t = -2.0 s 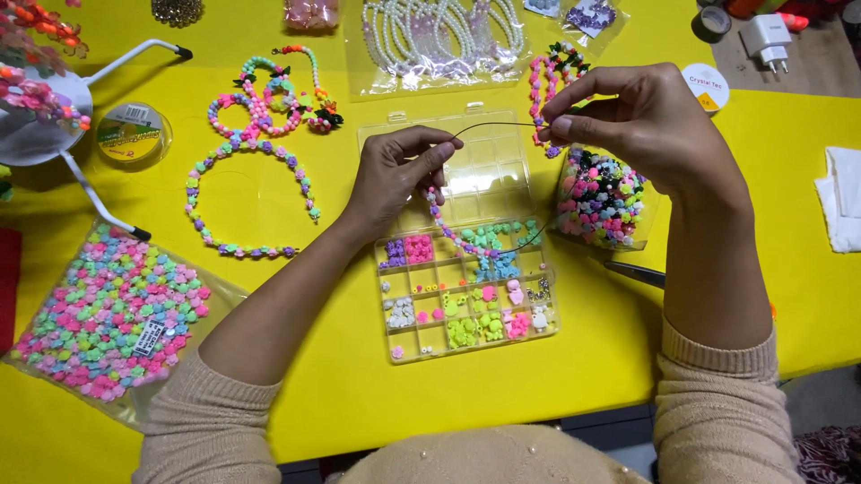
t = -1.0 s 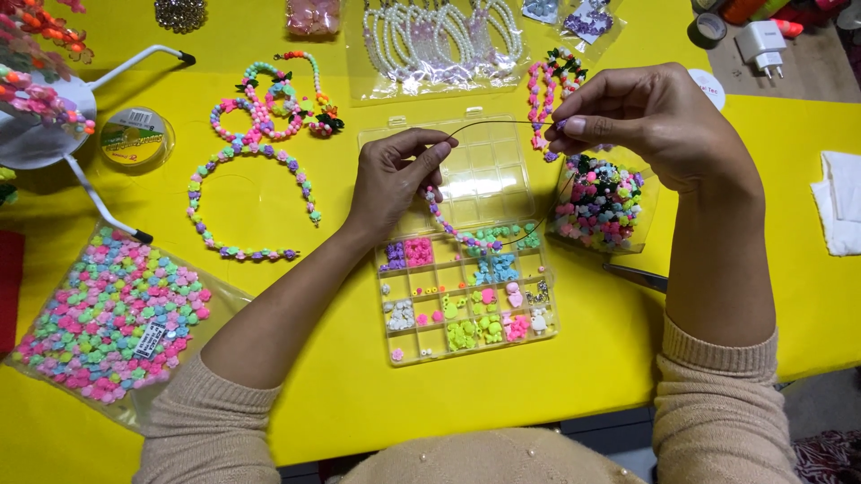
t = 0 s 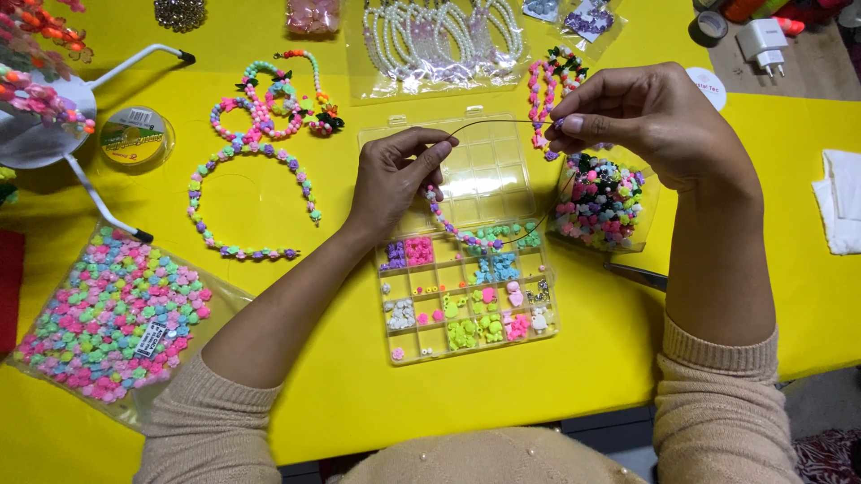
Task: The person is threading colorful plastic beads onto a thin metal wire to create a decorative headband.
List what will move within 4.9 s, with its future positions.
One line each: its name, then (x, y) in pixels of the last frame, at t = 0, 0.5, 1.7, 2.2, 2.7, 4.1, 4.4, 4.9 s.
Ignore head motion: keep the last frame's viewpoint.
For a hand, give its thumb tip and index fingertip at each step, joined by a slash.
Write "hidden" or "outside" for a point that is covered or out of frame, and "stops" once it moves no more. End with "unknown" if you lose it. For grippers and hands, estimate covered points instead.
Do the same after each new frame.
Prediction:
thin wire headband with pink and purple beads: (449, 230) (451, 226) (497, 283) (439, 273) (399, 239) (396, 275) (394, 281) (395, 283)
purple plastic bead: (554, 128) hidden hidden hidden (430, 199) hidden hidden hidden
left hand: (448, 149)/(454, 145) (451, 151)/(458, 145) (488, 196)/(495, 182) (487, 203)/(502, 193) (440, 167)/(447, 171) (473, 244)/(483, 251) (474, 261)/(483, 270) (475, 267)/(483, 278)
right hand: (563, 129)/(557, 120) (549, 128)/(545, 120) (494, 193)/(488, 182) (465, 214)/(458, 193) (471, 275)/(451, 263) (519, 150)/(519, 135) (504, 151)/(498, 133) (504, 159)/(489, 143)

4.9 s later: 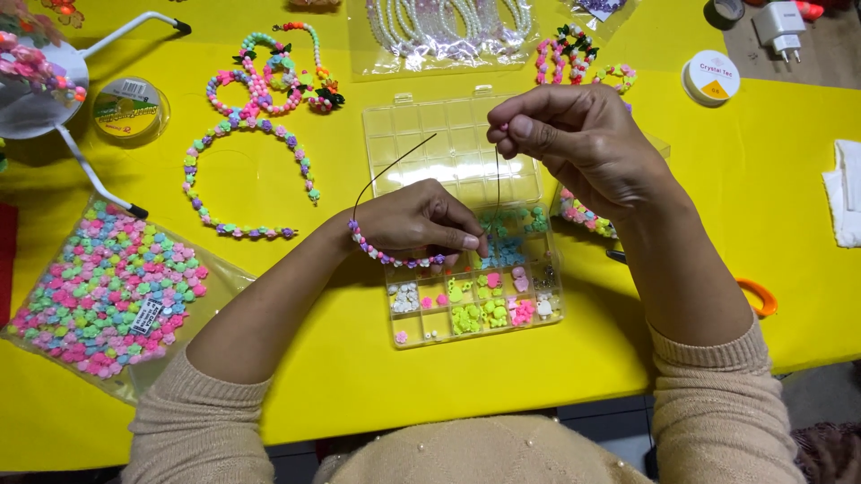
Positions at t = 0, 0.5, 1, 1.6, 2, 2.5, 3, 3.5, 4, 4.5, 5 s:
thin wire headband with pink and purple beads: (396, 262) (396, 262) (397, 262) (402, 268) (472, 211) (487, 168) (454, 153) (454, 141) (463, 149) (472, 162) (479, 169)
left hand: (479, 247)/(485, 259) (478, 248)/(485, 259) (477, 248)/(483, 259) (480, 239)/(491, 250) (426, 112)/(483, 154) (441, 148)/(455, 146) (424, 224)/(403, 195) (415, 226)/(399, 188) (416, 234)/(404, 189) (423, 244)/(414, 197) (421, 244)/(422, 194)
right hand: (512, 134)/(497, 117) (506, 151)/(496, 136) (506, 156)/(501, 148) (501, 196)/(500, 194) (534, 168)/(529, 159) (551, 142)/(550, 138) (518, 224)/(516, 224) (515, 209)/(516, 161) (520, 213)/(503, 167) (525, 228)/(506, 164) (525, 239)/(505, 164)

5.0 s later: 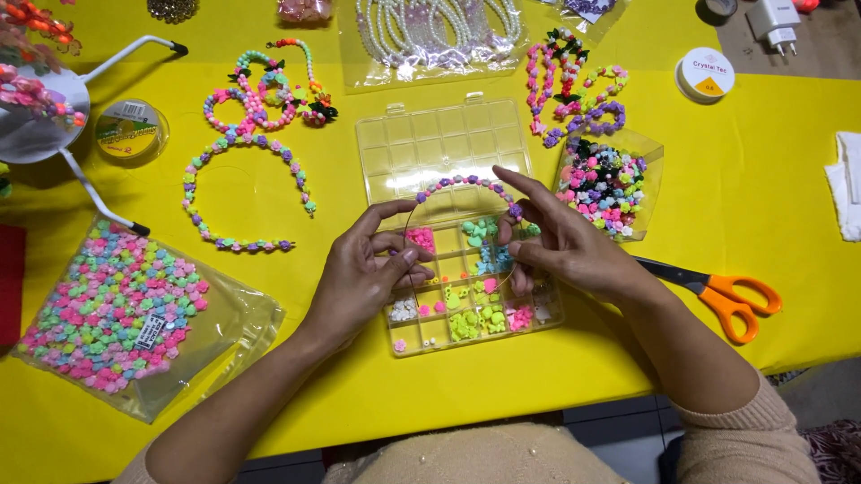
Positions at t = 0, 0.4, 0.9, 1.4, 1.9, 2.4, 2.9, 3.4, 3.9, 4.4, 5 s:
thin wire headband with pink and purple beads: (470, 180) (472, 183) (474, 182) (470, 177) (456, 156) (457, 157) (455, 159) (450, 173) stops
left hand: (415, 256)/(415, 206) (419, 258)/(417, 208) (418, 257)/(418, 202) (420, 258)/(416, 203) (414, 251)/(396, 198) (414, 256)/(396, 198) (417, 259)/(399, 198) (413, 263)/(397, 206) (415, 266)/(395, 212) (414, 278)/(428, 263) (433, 289)/(431, 284)
right hand: (518, 249)/(495, 174) (521, 253)/(493, 176) (528, 255)/(501, 183) (525, 242)/(508, 164) (509, 212)/(514, 191) (516, 209)/(522, 189) (514, 212)/(512, 189) (508, 218)/(500, 198) (507, 228)/(494, 210) (616, 158)/(610, 153) (602, 183)/(588, 169)

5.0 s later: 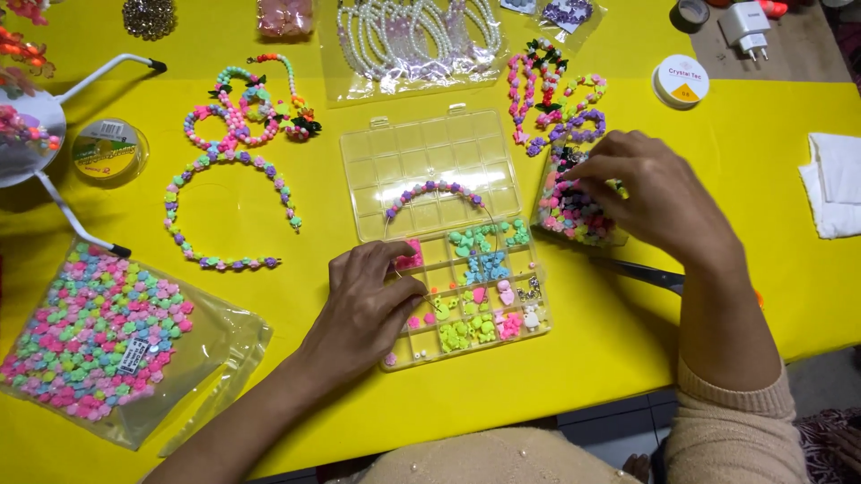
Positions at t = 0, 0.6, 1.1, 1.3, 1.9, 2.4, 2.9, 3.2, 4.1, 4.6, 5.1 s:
thin wire headband with pink and purple beads: (433, 187) (426, 178) (423, 181) (422, 181) (415, 177) (409, 186) (414, 172) (418, 172) stops
left hand: (421, 301)/(419, 296) (422, 292)/(425, 275) (424, 288)/(426, 273) (421, 287)/(430, 276) (411, 273)/(416, 269) (393, 268)/(400, 263) (395, 264)/(396, 252) (395, 265)/(396, 255) (400, 270)/(401, 260) stops
right hand: (585, 190)/(571, 176) (573, 184)/(570, 180) (529, 215)/(538, 204) (481, 280)/(469, 268) (523, 273)/(515, 258) (450, 295)/(443, 291) (610, 179)/(589, 163) (603, 182)/(585, 171) (622, 184)/(592, 186) (625, 203)/(597, 212) (613, 198)/(592, 197)

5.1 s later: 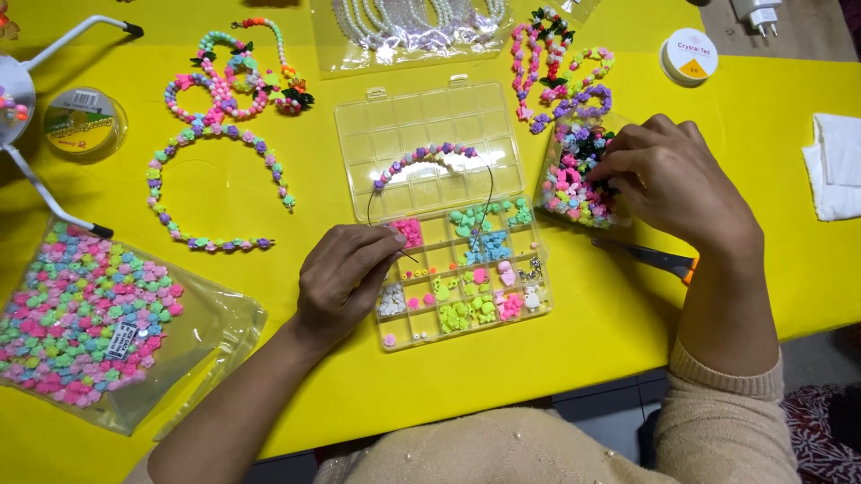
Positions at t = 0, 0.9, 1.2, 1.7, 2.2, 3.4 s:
left hand: (400, 251)/(401, 241) (407, 259)/(411, 248) (403, 261)/(414, 250) (405, 264)/(416, 251) (410, 267)/(422, 254) (412, 268)/(422, 253)
right hand: (617, 178)/(595, 177) (620, 184)/(599, 195) (614, 190)/(592, 198) (609, 211)/(603, 223) (601, 218)/(600, 223) (604, 226)/(611, 229)

